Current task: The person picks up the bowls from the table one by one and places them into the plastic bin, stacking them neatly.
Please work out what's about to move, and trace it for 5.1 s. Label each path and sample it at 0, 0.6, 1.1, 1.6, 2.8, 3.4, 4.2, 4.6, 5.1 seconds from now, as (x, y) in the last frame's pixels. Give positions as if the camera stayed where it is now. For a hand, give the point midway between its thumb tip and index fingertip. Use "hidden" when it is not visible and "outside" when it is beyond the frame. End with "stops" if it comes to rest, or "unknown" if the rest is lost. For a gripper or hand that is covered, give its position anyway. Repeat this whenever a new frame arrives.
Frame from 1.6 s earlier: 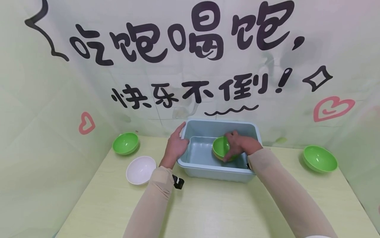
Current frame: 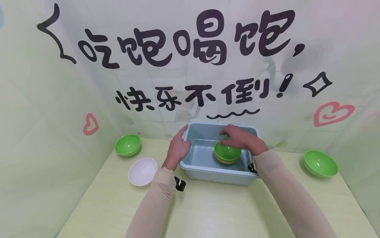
right hand: (215, 138) (216, 132) (224, 128) (240, 124) (280, 122) (298, 139) (308, 149) (311, 155) (312, 159)

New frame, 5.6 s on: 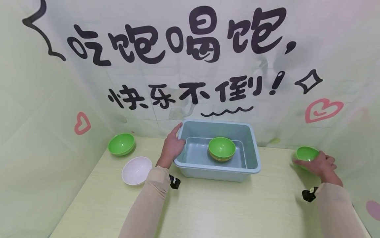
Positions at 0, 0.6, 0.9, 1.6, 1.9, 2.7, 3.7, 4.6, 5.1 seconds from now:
green plastic bowl: (309, 159) (309, 159) (309, 158) (311, 151) (314, 143) (299, 124) (261, 120) (239, 121) (230, 125)
right hand: (304, 157) (304, 157) (303, 157) (306, 149) (309, 141) (292, 123) (255, 119) (233, 121) (224, 125)

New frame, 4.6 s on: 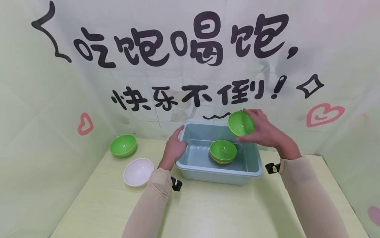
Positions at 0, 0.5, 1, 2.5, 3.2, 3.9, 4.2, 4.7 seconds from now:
green plastic bowl: (242, 124) (232, 128) (227, 129) (221, 136) (220, 142) (221, 145) (221, 146) (222, 148)
right hand: (235, 124) (226, 127) (221, 128) (214, 136) (212, 142) (215, 145) (215, 146) (216, 148)

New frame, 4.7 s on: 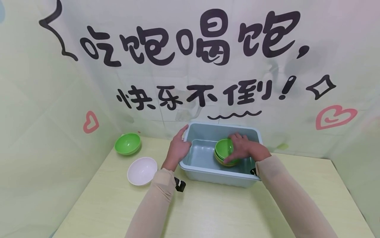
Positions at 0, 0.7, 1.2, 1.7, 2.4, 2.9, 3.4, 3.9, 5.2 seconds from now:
left hand: (183, 133) (183, 133) (183, 133) (180, 131) (172, 130) (162, 131) (159, 139) (155, 152) (144, 164)
right hand: (221, 149) (223, 151) (222, 151) (222, 151) (221, 146) (221, 137) (232, 127) (247, 132) (253, 138)

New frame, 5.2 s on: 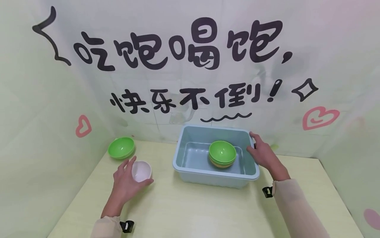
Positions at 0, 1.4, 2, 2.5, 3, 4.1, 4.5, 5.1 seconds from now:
white plastic bowl: (138, 173) (139, 171) (139, 169) (141, 163) (149, 152) (178, 128) (188, 121) (207, 120)
left hand: (138, 168) (138, 170) (139, 168) (141, 162) (148, 151) (177, 128) (186, 122) (205, 122)

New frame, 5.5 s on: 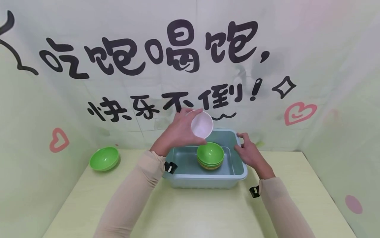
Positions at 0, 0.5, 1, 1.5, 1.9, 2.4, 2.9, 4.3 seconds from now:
green plastic bowl: (210, 165) (210, 165) (210, 165) (210, 165) (210, 165) (210, 165) (210, 165) (220, 166)
green plastic bowl: (210, 153) (210, 153) (210, 153) (210, 153) (210, 153) (210, 153) (210, 153) (224, 162)
white plastic bowl: (201, 125) (206, 129) (211, 137) (214, 145) (216, 149) (215, 152) (214, 154) (221, 152)
yellow plastic bowl: (210, 168) (210, 168) (210, 168) (210, 168) (210, 168) (210, 168) (210, 168) (219, 169)
left hand: (199, 126) (204, 129) (208, 138) (211, 146) (212, 150) (212, 153) (209, 156) (216, 152)

